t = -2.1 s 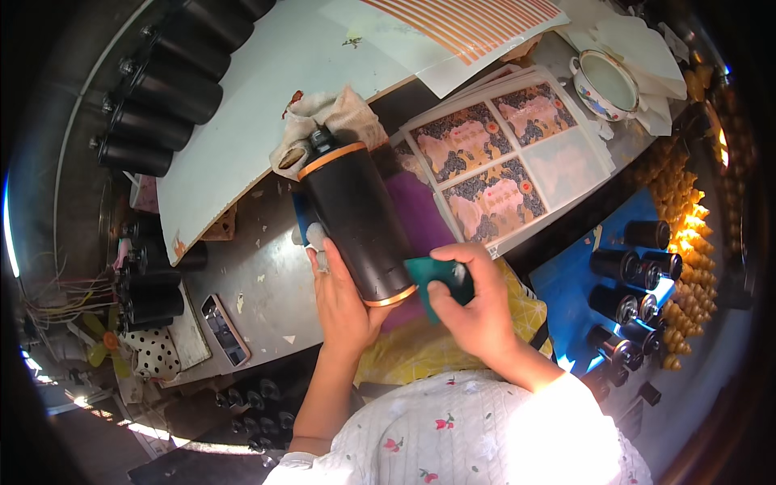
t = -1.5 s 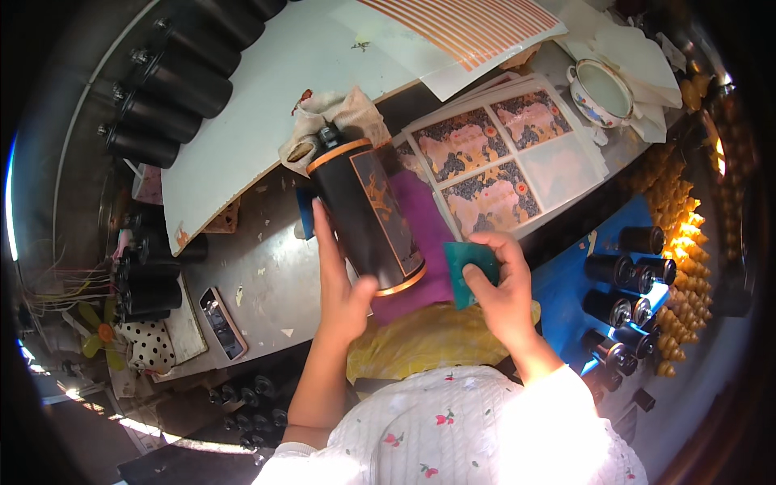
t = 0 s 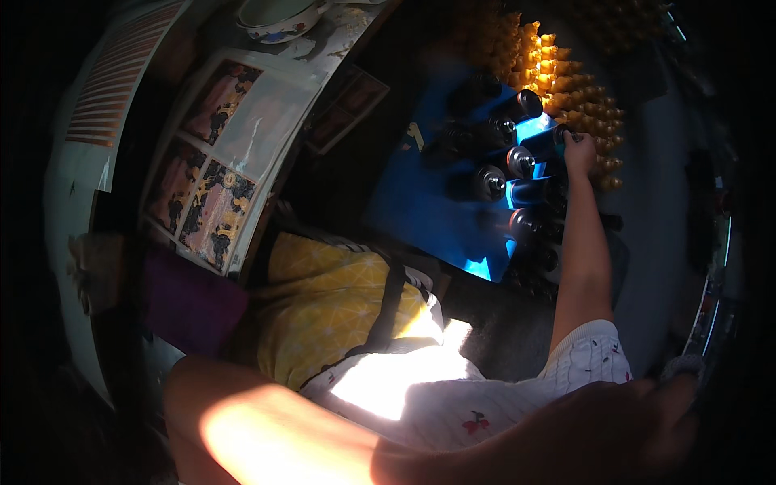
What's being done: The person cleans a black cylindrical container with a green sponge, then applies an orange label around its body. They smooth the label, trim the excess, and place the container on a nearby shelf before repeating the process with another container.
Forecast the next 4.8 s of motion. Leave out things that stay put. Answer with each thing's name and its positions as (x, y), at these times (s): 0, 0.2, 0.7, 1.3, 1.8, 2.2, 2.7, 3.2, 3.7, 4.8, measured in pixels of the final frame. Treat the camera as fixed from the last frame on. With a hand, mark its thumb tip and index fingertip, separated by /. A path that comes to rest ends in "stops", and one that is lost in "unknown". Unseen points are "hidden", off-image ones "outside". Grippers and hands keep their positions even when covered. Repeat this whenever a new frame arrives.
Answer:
black cylindrical bottle: (49, 356) (49, 356) (49, 356) (49, 356) (49, 356) (35, 292) (40, 344) (137, 308) (135, 310) (66, 402)
green scraper: hidden hidden hidden (264, 251) hidden hidden hidden (234, 315) (231, 300) (192, 191)
left hand: outside/(613, 482) outside/(617, 464) (643, 476)/(641, 457) (153, 390)/(104, 322) unknown
right hand: (566, 131)/(577, 135) (553, 144)/(563, 148) (567, 123)/(579, 110) (251, 210)/(219, 182) (262, 235)/(248, 198) (266, 245)/(252, 209) (227, 294)/(196, 254) (192, 315)/(157, 255) (190, 284)/(155, 251) (164, 154)/(129, 125)

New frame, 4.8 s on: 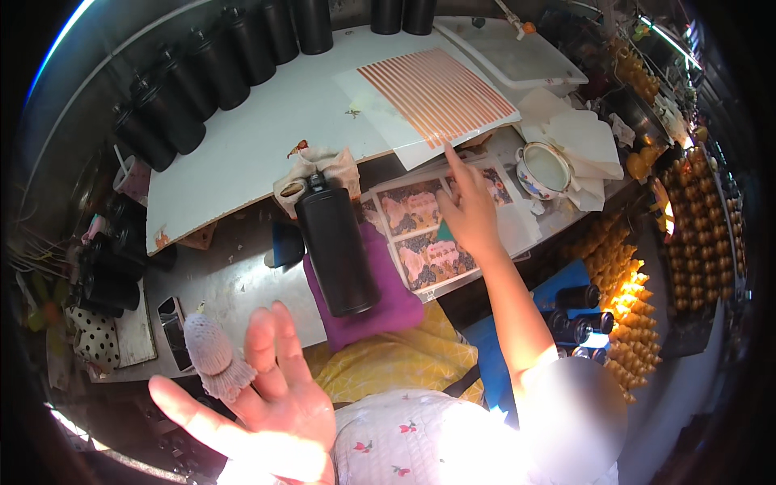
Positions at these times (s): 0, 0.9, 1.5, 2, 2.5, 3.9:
green scraper: (445, 230) (430, 229) hidden hidden (564, 203) (418, 274)
black and gold patterned label: (490, 186) (490, 186) (504, 233) (511, 235) (539, 204) (384, 268)
left hand: (255, 475)/(148, 376) (355, 316)/(307, 255) (352, 317)/(300, 256) (373, 319)/(311, 256) (376, 354)/(369, 289) (372, 303)/(355, 252)
right hand: (447, 191)/(449, 149) (444, 199)/(440, 157) (529, 258)/(540, 259) (542, 244)/(543, 242) (568, 160)/(570, 152) (409, 231)/(395, 224)

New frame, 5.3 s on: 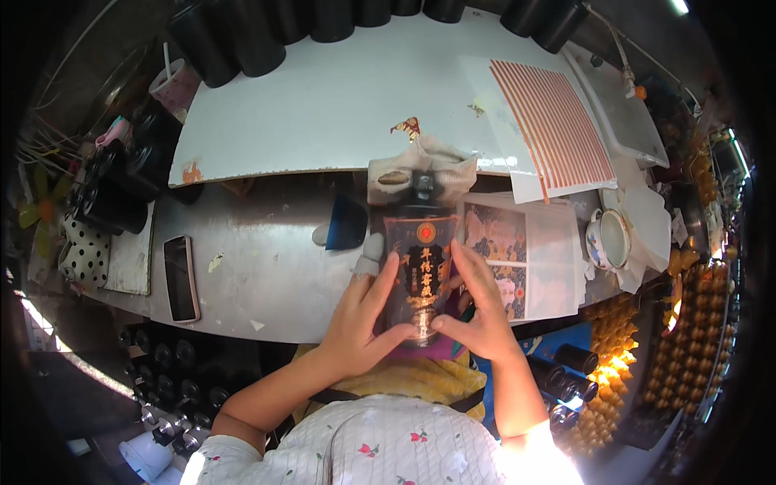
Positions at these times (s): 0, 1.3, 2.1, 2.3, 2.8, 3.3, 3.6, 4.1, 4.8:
left hand: (411, 332)/(389, 254) (404, 313)/(397, 222) (413, 317)/(386, 215) (413, 319)/(385, 214) (388, 312)/(372, 237) (391, 323)/(373, 241) (380, 313)/(369, 240) (390, 318)/(372, 233) (413, 304)/(383, 215)
right hand: (434, 323)/(452, 242) (427, 309)/(452, 217) (427, 318)/(454, 216) (426, 316)/(454, 214) (434, 322)/(450, 236) (434, 326)/(450, 233) (434, 326)/(453, 231) (440, 318)/(467, 224) (424, 306)/(454, 217)

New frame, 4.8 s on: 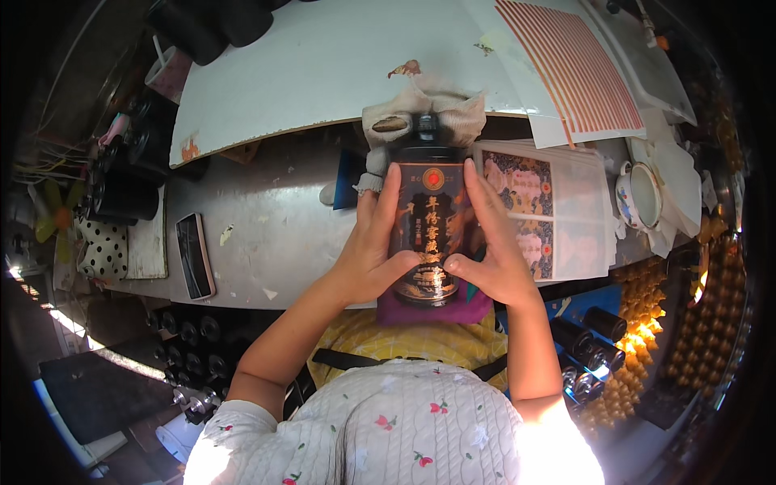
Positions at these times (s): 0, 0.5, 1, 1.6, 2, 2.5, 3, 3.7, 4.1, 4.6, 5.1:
black cylindrical bottle: (427, 218) (426, 218) (421, 216) (423, 216) (421, 217) (424, 214) (429, 211) (432, 218) (423, 213) (409, 216) (407, 217)
green scraper: hidden (477, 294) (483, 311) (475, 297) (479, 318) (550, 258) (489, 304) (449, 148) (446, 279) (487, 253) (483, 224)
black and gold patterned label: (429, 228) (427, 226) (422, 224) (423, 227) (424, 226) (426, 223) (430, 218) (433, 226) (424, 219) (408, 223) (408, 226)
left hand: (426, 264)/(389, 168) (414, 274)/(379, 176) (400, 282)/(365, 194) (414, 255)/(375, 165) (399, 270)/(369, 184) (393, 273)/(376, 211) (394, 271)/(381, 212) (436, 296)/(388, 204) (432, 296)/(376, 201) (418, 286)/(367, 202) (419, 289)/(369, 203)
right hand: (439, 266)/(467, 165) (443, 267)/(466, 168) (449, 291)/(464, 194) (448, 255)/(464, 175) (450, 281)/(470, 196) (567, 211)/(545, 196) (468, 256)/(470, 220) (465, 157)/(455, 126) (438, 288)/(458, 276) (482, 246)/(501, 244) (484, 208)/(497, 213)

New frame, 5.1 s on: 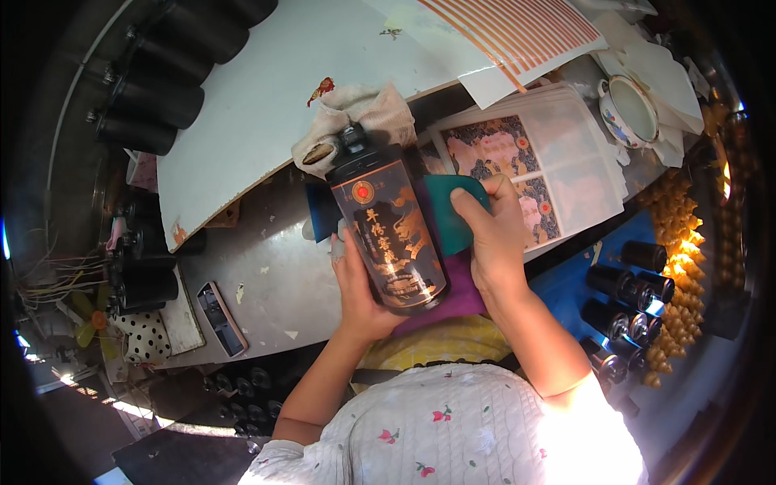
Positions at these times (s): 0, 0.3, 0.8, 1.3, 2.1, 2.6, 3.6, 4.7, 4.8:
black cylindrical bottle: (386, 226) (385, 226) (385, 229) (389, 225) (396, 218) (405, 219) (402, 222) (381, 230) (387, 228)
green scraper: (456, 209) (415, 184) (456, 226) (414, 242) (412, 162) (422, 335) (390, 283) (461, 246) (434, 267)
black and gold patterned label: (389, 234) (387, 239) (387, 239) (394, 237) (434, 211) (447, 205) (453, 196) (431, 218) (435, 217)
left hand: (425, 290)/(341, 226) (428, 290)/(341, 227) (428, 296)/(344, 231) (424, 288)/(345, 229) (436, 292)/(347, 240) (436, 285)/(349, 228) (439, 289)/(347, 231) (426, 321)/(364, 201) (426, 345)/(369, 236)
right hand: (451, 192)/(468, 191) (405, 185)/(431, 171) (452, 234)/(467, 211) (434, 268)/(435, 257) (411, 176)/(404, 157) (442, 332)/(422, 329) (414, 298)/(389, 296) (454, 251)/(469, 227) (425, 270)/(433, 246)

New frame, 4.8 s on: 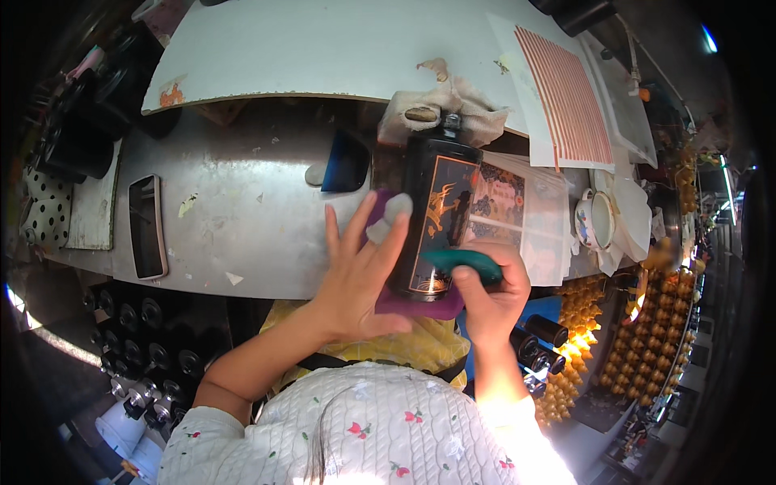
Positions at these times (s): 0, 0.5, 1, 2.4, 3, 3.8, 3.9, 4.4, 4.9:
black cylindrical bottle: (434, 213) (435, 212) (420, 208) (413, 210) (432, 206) stops
green scraper: (462, 264) (408, 327) (466, 201) (559, 275) (607, 286) (556, 239) (556, 239) (561, 239) (564, 241)
black and gold patterned label: (443, 223) (443, 218) (418, 218) (409, 218) (431, 244) stops
thin orange strip: (542, 93) (542, 93) (542, 93) (587, 184) (571, 285) (458, 154) (459, 155) (469, 159) (469, 163)
left hand: (417, 334)/(398, 212) (418, 289)/(393, 201) (408, 296)/(382, 197) (414, 294)/(405, 209) (508, 322)/(525, 243) (399, 150)/(383, 155) (400, 149)/(385, 154) (401, 153)/(388, 155) (394, 152)/(382, 159)
right hand: (452, 264)/(469, 247) (426, 340)/(420, 326) (454, 207)/(470, 191) (586, 237)/(593, 243) (585, 264)/(592, 261) (570, 189)/(566, 194) (571, 190)/(566, 196) (577, 195)/(572, 201) (581, 195)/(576, 202)

